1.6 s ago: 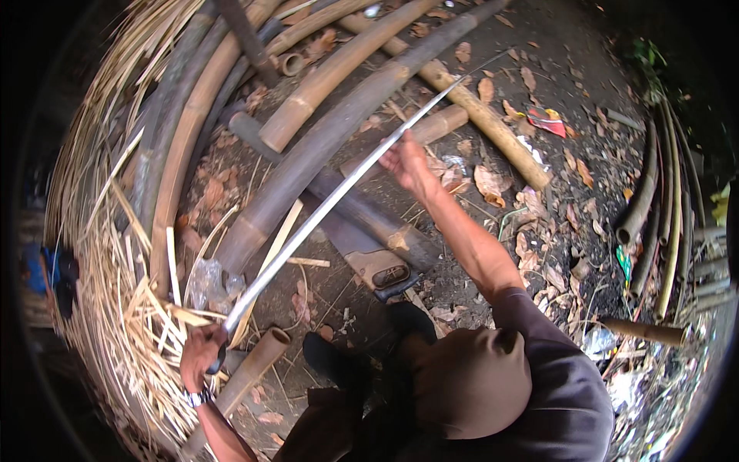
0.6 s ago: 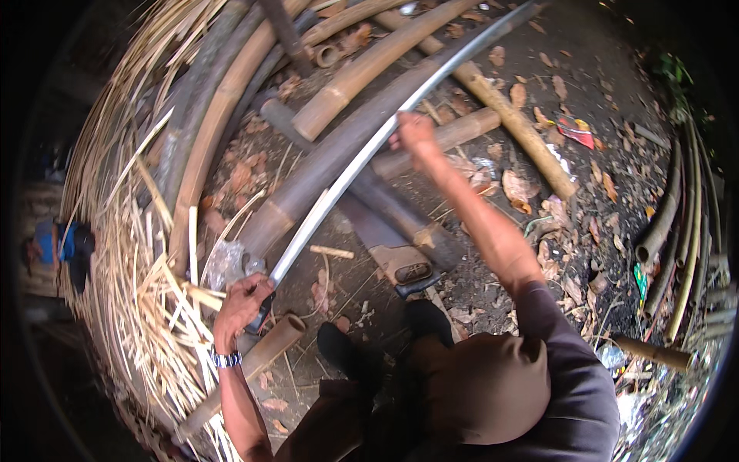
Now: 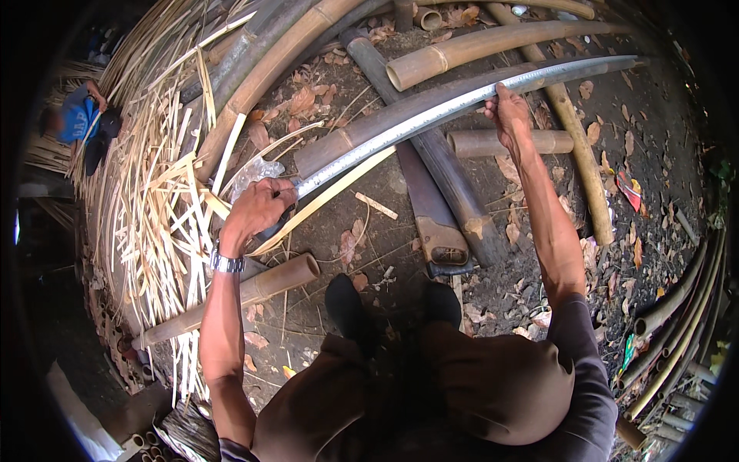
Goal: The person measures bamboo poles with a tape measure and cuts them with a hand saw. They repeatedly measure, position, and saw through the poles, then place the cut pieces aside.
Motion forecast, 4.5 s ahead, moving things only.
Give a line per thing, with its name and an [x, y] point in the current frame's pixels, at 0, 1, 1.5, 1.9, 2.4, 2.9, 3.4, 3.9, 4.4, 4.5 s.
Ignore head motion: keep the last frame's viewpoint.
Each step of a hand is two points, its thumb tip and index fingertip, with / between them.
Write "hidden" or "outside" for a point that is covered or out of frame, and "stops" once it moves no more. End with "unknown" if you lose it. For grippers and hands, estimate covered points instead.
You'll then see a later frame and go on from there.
tape measure: [273, 210] [276, 204] [279, 224] [294, 241] [324, 245] [356, 240] [359, 264] stops
hand saw: [428, 214] [428, 214] [428, 214] [428, 214] [428, 214] [428, 214] [428, 214] [470, 255] [601, 222] [522, 177]
left hand: [292, 197]/[289, 194] [289, 184]/[283, 184] [292, 201]/[286, 206] [321, 217]/[314, 220] [349, 224]/[337, 230] [368, 234]/[354, 223] [316, 228]/[303, 197] [361, 164]/[335, 103] [370, 165]/[346, 128] [367, 171]/[342, 132]
right hand: [499, 83]/[490, 91] [482, 82]/[472, 95] [497, 90]/[489, 98] [532, 110]/[519, 110] [534, 118]/[522, 118] [426, 239]/[428, 241] [441, 273]/[423, 249] [482, 322]/[492, 288] [608, 357]/[617, 296] [529, 287]/[552, 234]

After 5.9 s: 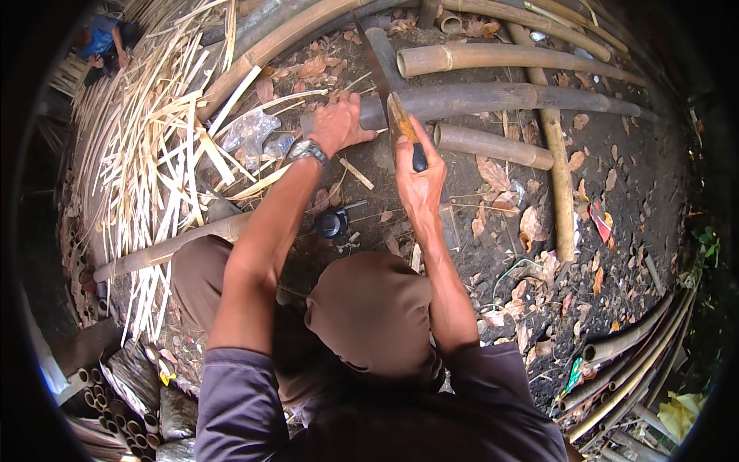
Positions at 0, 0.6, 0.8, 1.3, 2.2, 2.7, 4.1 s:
hand saw: [390, 95] [400, 110] [407, 219] [400, 174] [405, 187] [402, 161] [409, 202]
right hand: [405, 140]/[413, 121] [414, 171]/[427, 145] [430, 271]/[440, 240] [426, 240]/[437, 213] [433, 249]/[442, 223] [423, 221]/[434, 194] [431, 260]/[438, 235]

